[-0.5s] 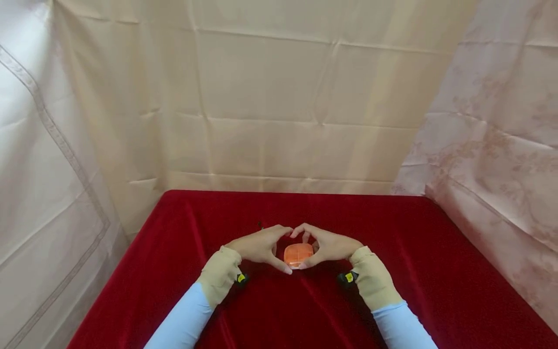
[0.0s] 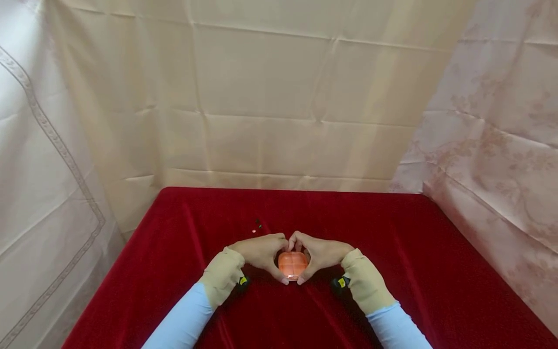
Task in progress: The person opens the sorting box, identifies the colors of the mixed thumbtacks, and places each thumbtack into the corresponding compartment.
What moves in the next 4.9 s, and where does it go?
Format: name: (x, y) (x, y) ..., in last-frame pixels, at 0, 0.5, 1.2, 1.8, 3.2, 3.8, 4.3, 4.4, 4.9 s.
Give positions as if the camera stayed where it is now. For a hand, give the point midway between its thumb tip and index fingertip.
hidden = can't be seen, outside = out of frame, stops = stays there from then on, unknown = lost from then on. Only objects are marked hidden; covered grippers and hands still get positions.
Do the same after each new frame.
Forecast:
pink thumbtack: (254, 232) (254, 232) (254, 232) (254, 232) (255, 231) (255, 230) (254, 229) (255, 227) (255, 212)
left hand: (289, 270) (289, 267) (290, 267) (293, 268) (254, 231) (254, 231) (255, 229) (255, 228) (258, 213)
right hand: (295, 264) (298, 262) (302, 252) (307, 244) (311, 271) stops

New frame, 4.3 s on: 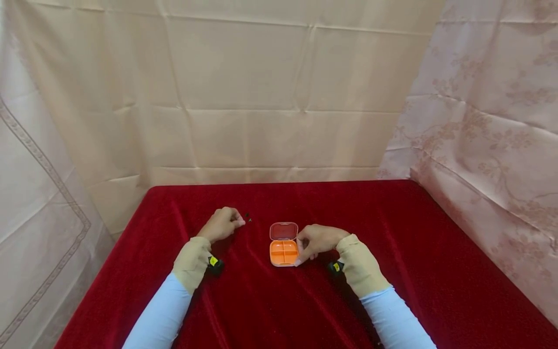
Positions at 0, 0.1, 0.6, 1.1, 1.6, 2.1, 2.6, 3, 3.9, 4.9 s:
pink thumbtack: (243, 223) (244, 221) (243, 206) (242, 206) (243, 207) stops
left hand: (244, 223) (244, 222) (245, 207) (244, 208) (243, 210) stops
right hand: (300, 260) (300, 260) (300, 259) (301, 259) (301, 259) (301, 259) (300, 258) (297, 246) (298, 240) (298, 247)

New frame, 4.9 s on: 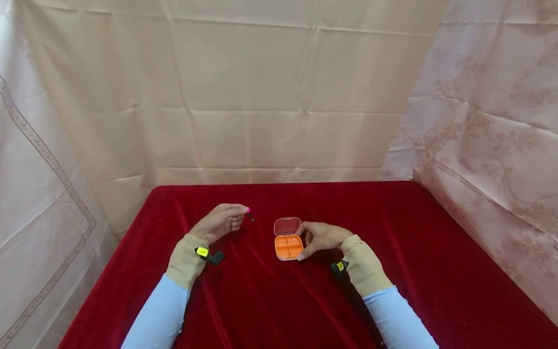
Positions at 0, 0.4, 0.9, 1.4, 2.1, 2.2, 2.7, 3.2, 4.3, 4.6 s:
pink thumbtack: (248, 210) (249, 211) (251, 213) (254, 214) (258, 216) (259, 217) (263, 221) (267, 225) (270, 229) (271, 228)
left hand: (248, 213) (249, 213) (251, 215) (254, 216) (259, 218) (260, 219) (264, 223) (268, 228) stops

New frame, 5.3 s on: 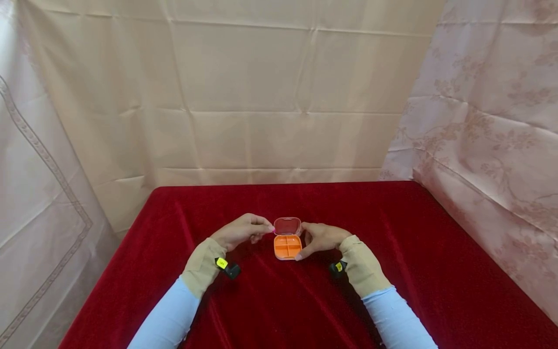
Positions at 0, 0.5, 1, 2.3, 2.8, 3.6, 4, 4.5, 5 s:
pink thumbtack: (272, 230) (275, 231) (277, 232) (283, 237) (283, 237) (287, 237) stops
left hand: (273, 230) (275, 233) (277, 234) (283, 238) (284, 238) (287, 239) stops

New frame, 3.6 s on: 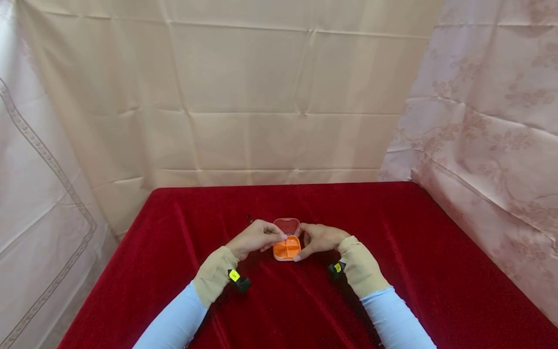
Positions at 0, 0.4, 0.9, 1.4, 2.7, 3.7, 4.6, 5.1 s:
left hand: (285, 239) (287, 238) (288, 239) (288, 239) (288, 241) (288, 242) (235, 212) (232, 213)

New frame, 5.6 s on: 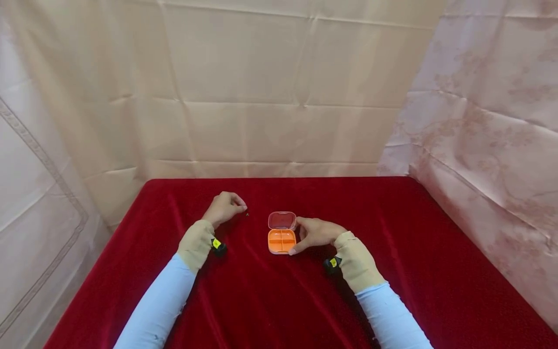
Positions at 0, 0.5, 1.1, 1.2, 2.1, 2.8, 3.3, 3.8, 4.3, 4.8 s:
green thumbtack: (248, 214) (245, 213) (245, 213) (245, 213) (248, 199) stops

